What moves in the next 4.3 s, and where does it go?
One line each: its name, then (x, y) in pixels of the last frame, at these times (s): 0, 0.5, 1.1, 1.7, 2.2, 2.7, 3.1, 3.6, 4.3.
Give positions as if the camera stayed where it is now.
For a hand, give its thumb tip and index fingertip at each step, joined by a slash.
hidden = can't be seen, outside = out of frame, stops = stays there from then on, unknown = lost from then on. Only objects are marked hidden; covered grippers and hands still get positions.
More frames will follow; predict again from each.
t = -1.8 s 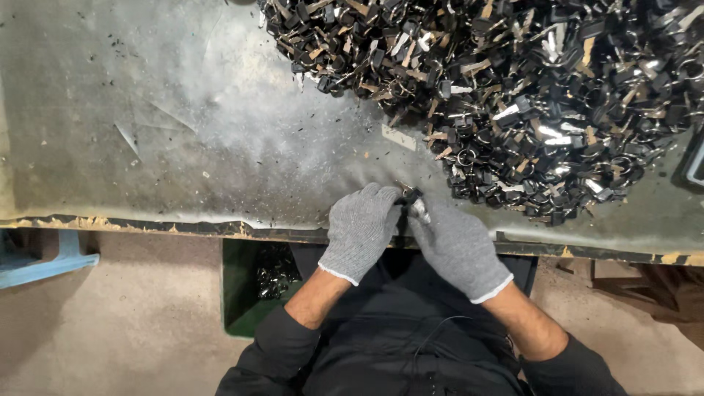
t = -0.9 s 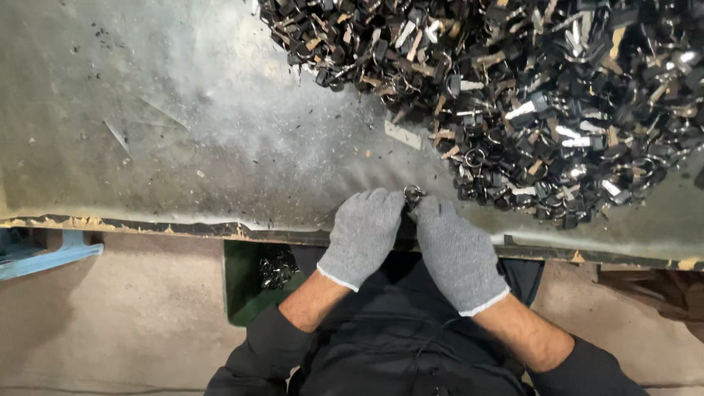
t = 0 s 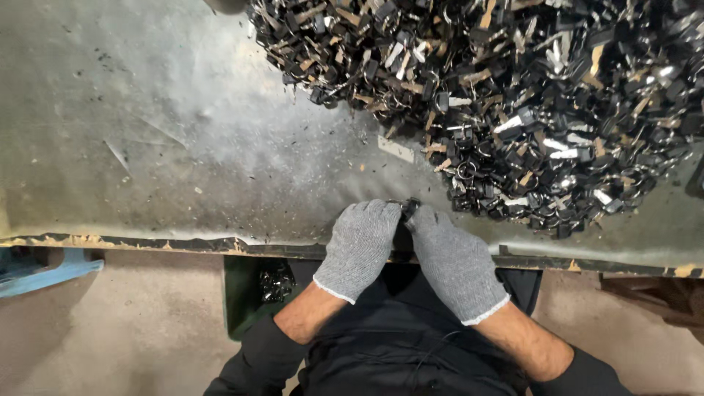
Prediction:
pair of black-headed keys on a ring: (408, 208) (406, 211) (407, 209) (400, 202) (399, 201) (402, 202) (405, 215) (412, 206) (207, 153)
small trimming knife with wrapped handle: hidden hidden hidden (416, 215) (410, 217) (404, 220) (421, 221) (427, 219) (494, 219)
left hand: (386, 233)/(395, 206) (390, 225)/(393, 213) (387, 225)/(400, 200) (383, 222)/(387, 184) (388, 216)/(392, 192) (387, 223)/(400, 200) (390, 219)/(384, 217) (396, 225)/(394, 222) (469, 212)/(454, 185)
right hand: (421, 234)/(428, 228) (428, 222)/(435, 222) (421, 232)/(422, 222) (416, 233)/(427, 195) (419, 226)/(433, 215) (401, 233)/(416, 220) (420, 231)/(433, 227) (406, 230)/(410, 189) (475, 223)/(487, 213)

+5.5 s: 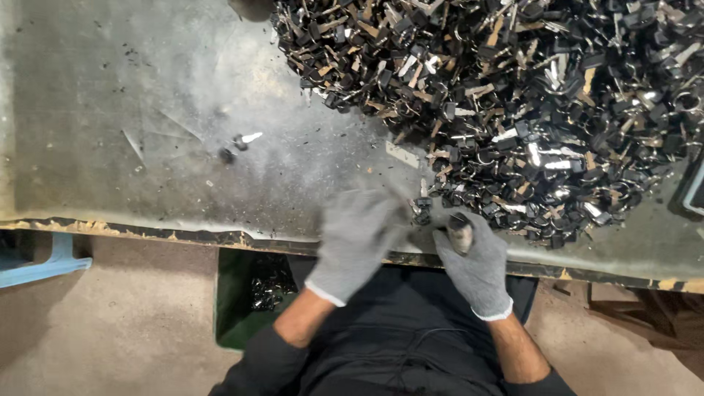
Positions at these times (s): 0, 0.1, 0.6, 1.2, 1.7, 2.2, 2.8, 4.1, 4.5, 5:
pair of black-headed keys on a ring: (421, 207) (424, 209) (429, 249) (414, 206) (418, 203) (412, 200) (413, 195) (402, 217) (403, 207) (405, 211)
small trimming knife with wrapped handle: (460, 232) (452, 230) (457, 250) (418, 220) (429, 213) (414, 216) hidden (410, 243) (426, 231) (417, 221)
left hand: (393, 226)/(388, 198) (413, 232)/(411, 200) (418, 259)/(417, 247) (399, 220)/(402, 208) (398, 219)/(395, 200) (396, 223)/(400, 210) (393, 223)/(405, 203) (369, 214)/(372, 190) (395, 225)/(393, 206) (387, 229)/(394, 210)
right hand: (435, 236)/(450, 216) (431, 237)/(440, 217) (423, 265)/(434, 247) (408, 231)/(421, 219) (420, 227)/(432, 216) (425, 222)/(443, 197) (414, 236)/(422, 222) (413, 263)/(419, 239) (423, 246)/(432, 241) (407, 239)/(416, 216)

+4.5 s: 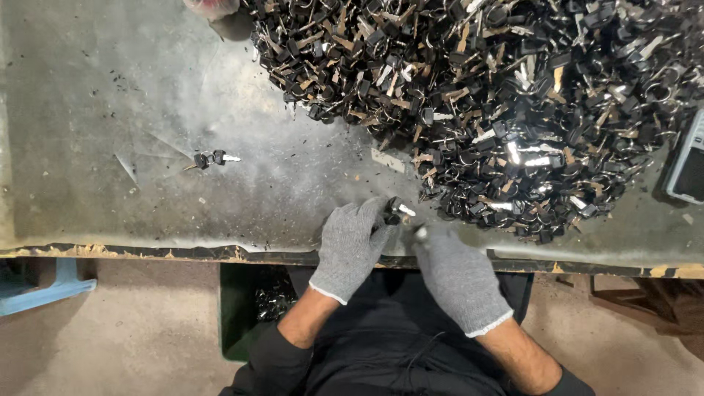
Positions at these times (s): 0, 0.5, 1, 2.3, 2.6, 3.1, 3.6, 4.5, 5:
pair of black-headed keys on a ring: (395, 211) (397, 215) (396, 214) (401, 217) (329, 214) (186, 199) stops
small trimming knife with wrapped handle: (420, 233) (410, 224) hidden (408, 227) (420, 227) (446, 259) (415, 236) (409, 221) (408, 227)
left hand: (389, 230)/(385, 211) (381, 234)/(387, 215) (381, 233)/(386, 207) (389, 232)/(383, 236) (372, 232)/(368, 234) (420, 256)/(426, 240) (392, 228)/(380, 205) (391, 230)/(391, 220) (384, 234)/(399, 213)
right hand: (418, 248)/(427, 242) (402, 242)/(409, 219) (422, 238)/(421, 229) (413, 235)/(423, 211) (415, 246)/(420, 215) (420, 271)/(439, 243) (409, 248)/(420, 222) (407, 240)/(417, 207) (417, 231)/(424, 223)

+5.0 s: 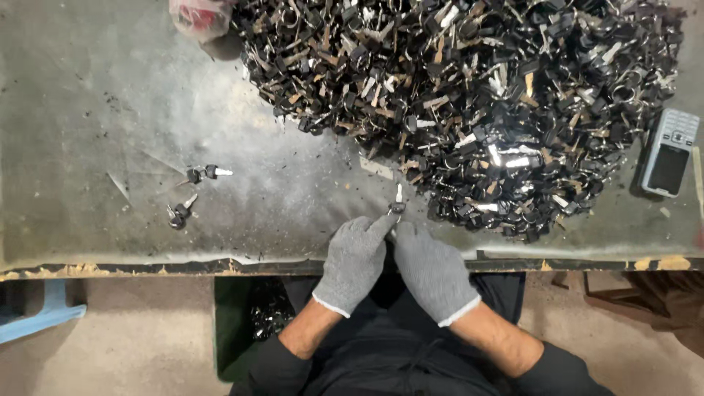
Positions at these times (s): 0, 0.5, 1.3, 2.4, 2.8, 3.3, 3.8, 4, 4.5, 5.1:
pair of black-headed keys on a ring: (397, 209) (399, 219) (407, 217) (397, 211) (395, 219) (394, 219) (397, 213) (398, 209) (391, 218) (384, 219)
small trimming knife with wrapped handle: (399, 233) (398, 238) (425, 229) (411, 229) (406, 229) (406, 224) (411, 220) (411, 224) (410, 234) (405, 225)
left hand: (376, 241)/(390, 219) (382, 243)/(378, 236) (395, 231)/(397, 214) (386, 233)/(386, 223) (389, 230)/(389, 215) (379, 238)/(386, 223) (384, 235)/(388, 212) (380, 234)/(392, 214) (385, 240)/(379, 233) (373, 230)/(366, 238)
right hand: (409, 236)/(414, 229) (402, 251)/(410, 230) (421, 238)/(436, 239) (424, 241)/(423, 233) (402, 245)/(412, 240) (398, 239)/(410, 216) (407, 237)/(418, 216) (402, 242)/(413, 231) (412, 249)/(413, 235) (407, 240)/(416, 231)

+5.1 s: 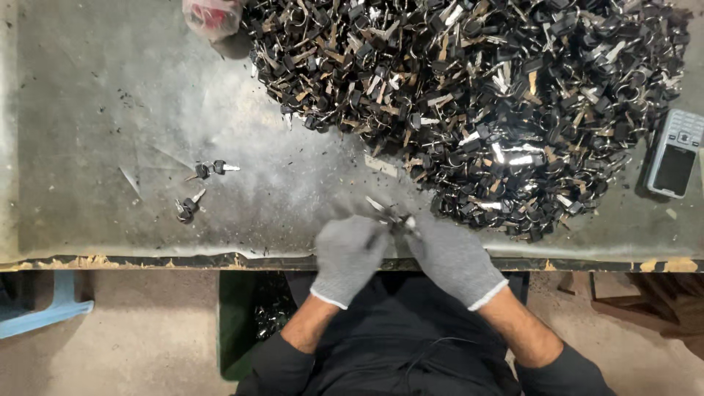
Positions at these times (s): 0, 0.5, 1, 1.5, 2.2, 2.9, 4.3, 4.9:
pair of black-headed keys on a ring: (389, 218) (212, 166) stops
pair of black-headed keys on a ring: hidden hidden (412, 186) (409, 220) (404, 214) (403, 210) (405, 216) (409, 210)
small trimming knife with wrapped handle: (410, 224) (468, 238) (472, 247) (422, 224) (414, 225) (407, 226) (407, 225) (429, 232)
left hand: (378, 229)/(371, 237) (425, 182)/(427, 171) (401, 201)/(405, 187) (404, 252)/(407, 233) (390, 229)/(391, 220) (390, 232)/(393, 221) (392, 236)/(383, 238) (408, 229)/(408, 204)
right hand: (413, 240)/(422, 231) (449, 240)/(464, 224) (443, 242)/(466, 226) (420, 225)/(423, 217) (416, 236)/(419, 230) (418, 239)/(426, 206) (414, 233)/(423, 225) (425, 247)/(438, 233)

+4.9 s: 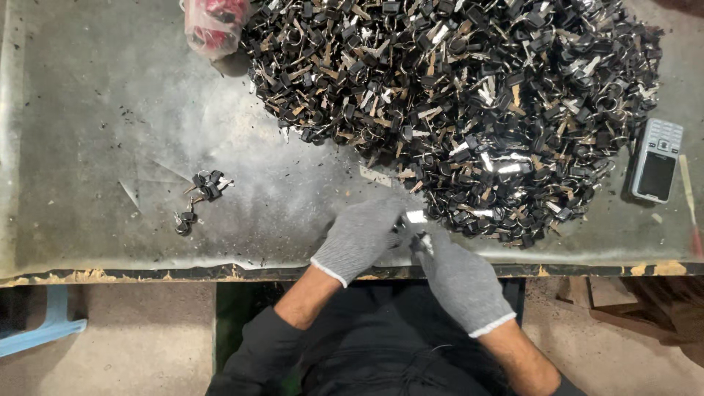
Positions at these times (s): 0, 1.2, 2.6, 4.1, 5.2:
pair of black-headed keys on a ring: (405, 220) (393, 214) (392, 215) (217, 195) (217, 195)
small trimming knife with wrapped handle: (425, 242) hidden hidden (401, 237) hidden
left hand: (404, 239)/(403, 214) (388, 237)/(388, 228) (380, 248)/(392, 222) (417, 180)/(412, 165) (382, 236)/(383, 228)
right hand: (421, 256)/(433, 242) (420, 245)/(420, 239) (409, 254)/(413, 242) (404, 251)/(410, 230) (414, 240)/(406, 222)

